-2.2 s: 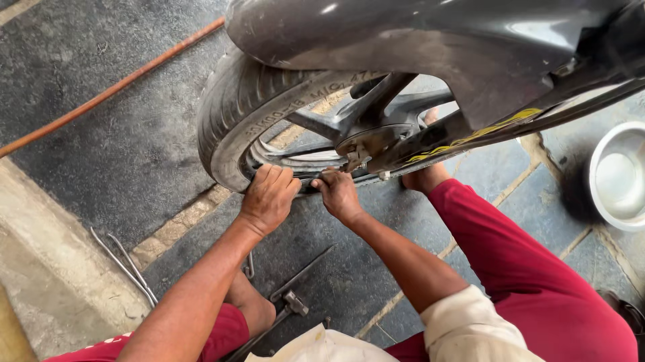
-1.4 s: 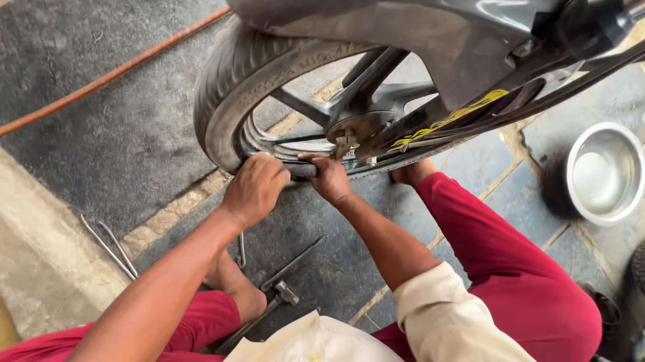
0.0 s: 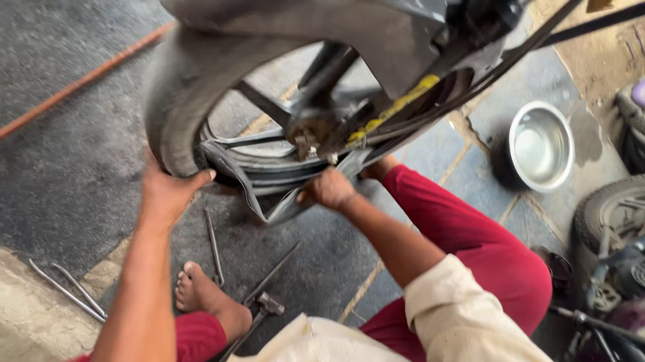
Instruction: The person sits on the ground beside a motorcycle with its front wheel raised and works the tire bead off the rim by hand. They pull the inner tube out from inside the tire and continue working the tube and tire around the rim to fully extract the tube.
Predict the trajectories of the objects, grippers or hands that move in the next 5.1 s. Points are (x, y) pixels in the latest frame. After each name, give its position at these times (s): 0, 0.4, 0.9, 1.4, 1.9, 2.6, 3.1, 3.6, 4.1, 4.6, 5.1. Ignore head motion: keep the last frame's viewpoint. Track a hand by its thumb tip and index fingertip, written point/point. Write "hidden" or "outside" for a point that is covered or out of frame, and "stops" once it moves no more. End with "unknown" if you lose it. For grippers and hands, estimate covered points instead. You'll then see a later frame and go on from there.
motorcycle front wheel with black tire: (297, 109) (295, 114) (294, 118) (293, 108) (292, 104) (288, 114) (288, 120) (287, 114) (263, 127) (252, 116) (275, 104)
black rubber inner tube: (272, 213) (271, 211) (365, 247) (292, 243) (277, 226) (230, 202) (231, 212) (224, 192) (219, 169) (243, 177) (201, 154)
left hand: (216, 172)/(168, 129) (234, 146)/(146, 81) (232, 144)/(150, 93) (214, 165)/(168, 134) (209, 169)/(196, 144) (216, 132)/(153, 68) (213, 147)/(151, 80) (193, 154)/(194, 146) (159, 132)/(156, 129) (103, 81)/(112, 71) (125, 89)/(152, 83)
right hand: (297, 199)/(309, 189) (293, 202)/(312, 205) (412, 287)/(447, 291) (330, 260)/(321, 235) (361, 174)/(361, 151) (303, 196)/(312, 175) (314, 217)/(321, 189) (393, 151)/(386, 135) (365, 171)/(373, 141) (288, 180)/(287, 172) (230, 193)/(226, 184)

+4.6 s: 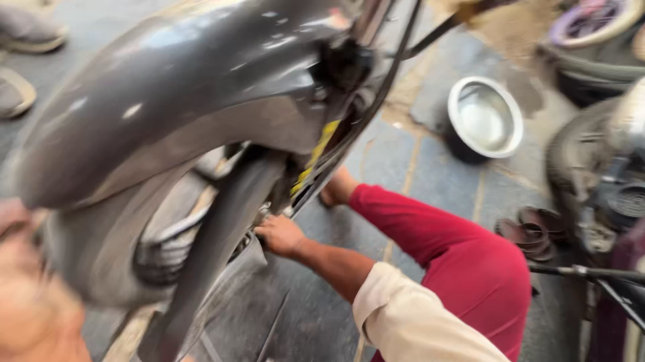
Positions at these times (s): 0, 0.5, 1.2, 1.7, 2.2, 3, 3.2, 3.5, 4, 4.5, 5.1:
motorcycle front wheel with black tire: (192, 206) (207, 190) (229, 187) (227, 185) (242, 186) (234, 182) (239, 176) (239, 177) (240, 181) (233, 207) (231, 213)
black rubber inner tube: (217, 256) (162, 253) (196, 149) (201, 158) (239, 136) (331, 180) (341, 188) (335, 227) (328, 208) (306, 247) (330, 258)
left hand: (14, 244)/(33, 221) (34, 246)/(75, 219) (121, 232)/(50, 185) (151, 224)/(53, 195) (153, 217)/(57, 191) (168, 223)/(56, 233) (156, 219)/(66, 229) (158, 228)/(66, 223) (168, 242)/(79, 242) (197, 273)/(113, 286) (178, 247)/(193, 233)
right hand: (263, 242)/(259, 235) (204, 280)/(197, 273) (300, 216)/(300, 201) (307, 190)/(309, 186) (318, 224)/(322, 224) (273, 242)/(274, 217) (265, 239)/(274, 228) (280, 260)/(287, 250) (285, 245)/(269, 229) (218, 319)/(203, 288) (190, 323)/(196, 291)

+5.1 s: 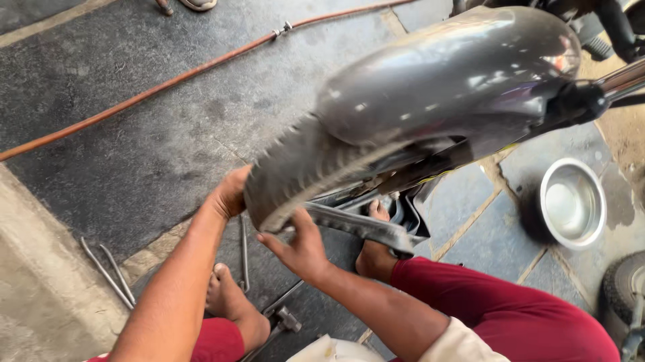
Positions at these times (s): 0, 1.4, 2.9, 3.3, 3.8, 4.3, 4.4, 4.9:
motorcycle front wheel with black tire: (328, 169) (368, 206) (344, 215) (348, 218) (386, 213) (379, 220) (370, 219) (365, 229)
left hand: (271, 175)/(283, 170) (299, 224)/(312, 221) (292, 207)/(314, 214) (291, 207)/(309, 211) (334, 222)/(340, 235) (360, 209)/(345, 222) (356, 206)/(346, 217) (348, 215)/(347, 223)
right hand: (260, 239)/(273, 217) (312, 272)/(296, 270) (318, 229)/(294, 230) (307, 230)/(281, 232) (330, 285)/(320, 259) (344, 301)/(348, 257) (345, 299)/(346, 253) (326, 298)/(339, 246)

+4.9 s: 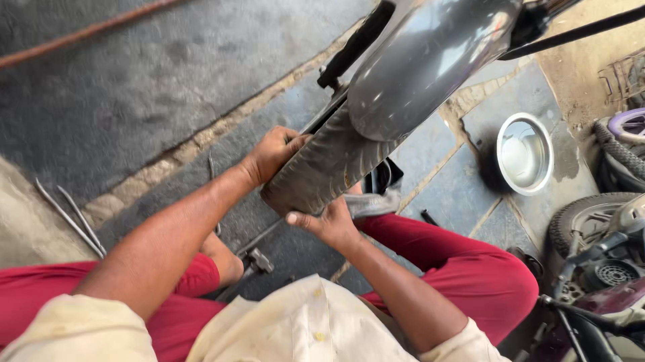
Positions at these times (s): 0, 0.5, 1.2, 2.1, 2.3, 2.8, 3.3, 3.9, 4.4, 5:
motorcycle front wheel with black tire: (328, 156) (338, 162) (332, 159) (319, 145) (322, 144) (307, 120) (302, 122) (322, 73) (332, 87) (332, 87)
black rubber inner tube: (378, 199) (378, 199) (378, 199) (378, 199) (378, 199) (369, 200) (352, 200) (315, 212) (262, 175) (273, 173)
left hand: (310, 139)/(312, 154) (319, 152)/(309, 152) (312, 146)/(306, 150) (270, 126)/(276, 129) (267, 125)/(275, 125) (258, 89)/(269, 97) (269, 101)/(274, 107) (217, 9)/(224, 33) (251, 188)/(221, 167) (263, 191)/(265, 184)
right hand: (291, 220)/(304, 177) (308, 224)/(326, 185) (297, 227)/(312, 178) (275, 210)/(280, 165) (280, 212)/(290, 167) (285, 193)/(292, 170) (380, 236)/(380, 211) (352, 278)/(361, 249) (264, 232)/(277, 211) (278, 203)/(288, 189)

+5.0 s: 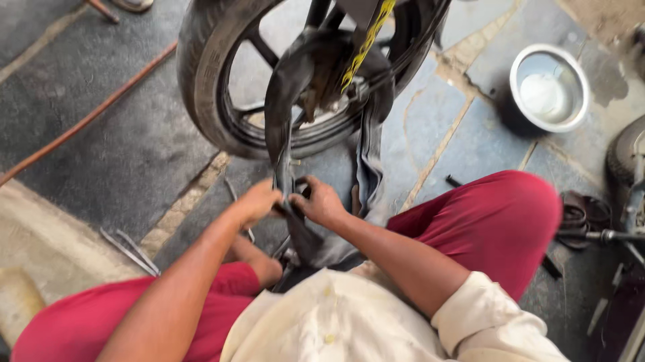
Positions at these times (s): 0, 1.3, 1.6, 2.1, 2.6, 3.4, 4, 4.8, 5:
black rubber inner tube: (287, 176) (279, 191) (269, 150) (257, 173) (269, 169) (267, 148) (244, 154) (245, 173) (231, 171)
left hand: (279, 192)/(281, 187) (266, 189)/(268, 175) (226, 164)/(224, 158) (291, 191)/(287, 193) (275, 195)/(271, 195) (273, 197)/(270, 209) (207, 171)/(213, 167) (272, 211)/(270, 235) (248, 204)/(252, 220)
right hand: (293, 199)/(300, 185) (293, 217)/(291, 213) (312, 151)/(317, 145) (286, 166)/(290, 155) (307, 159)/(299, 142) (296, 168)/(294, 164) (271, 199)/(283, 202) (282, 165)/(286, 164) (266, 181)/(267, 180)

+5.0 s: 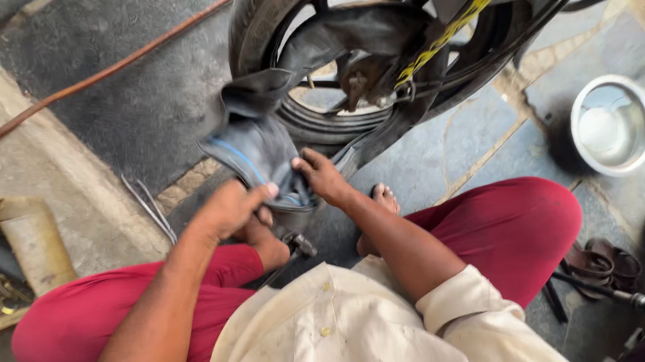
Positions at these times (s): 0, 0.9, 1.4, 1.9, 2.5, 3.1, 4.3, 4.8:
black rubber inner tube: (260, 146) (247, 142) (238, 131) (248, 129) (242, 149) (253, 168) (307, 159) (322, 180)
left hand: (272, 185)/(273, 201) (287, 213)/(276, 231) (226, 158)/(238, 170) (239, 152)/(258, 153) (261, 180)/(245, 182) (297, 187)/(298, 192) (331, 219)/(298, 200) (238, 185)/(227, 190)
right hand: (293, 163)/(293, 162) (292, 154)/(306, 162) (293, 217)/(293, 207) (287, 209)/(290, 193) (307, 178)/(306, 176) (309, 196)/(309, 189) (325, 153)/(316, 132) (468, 220)/(456, 206)

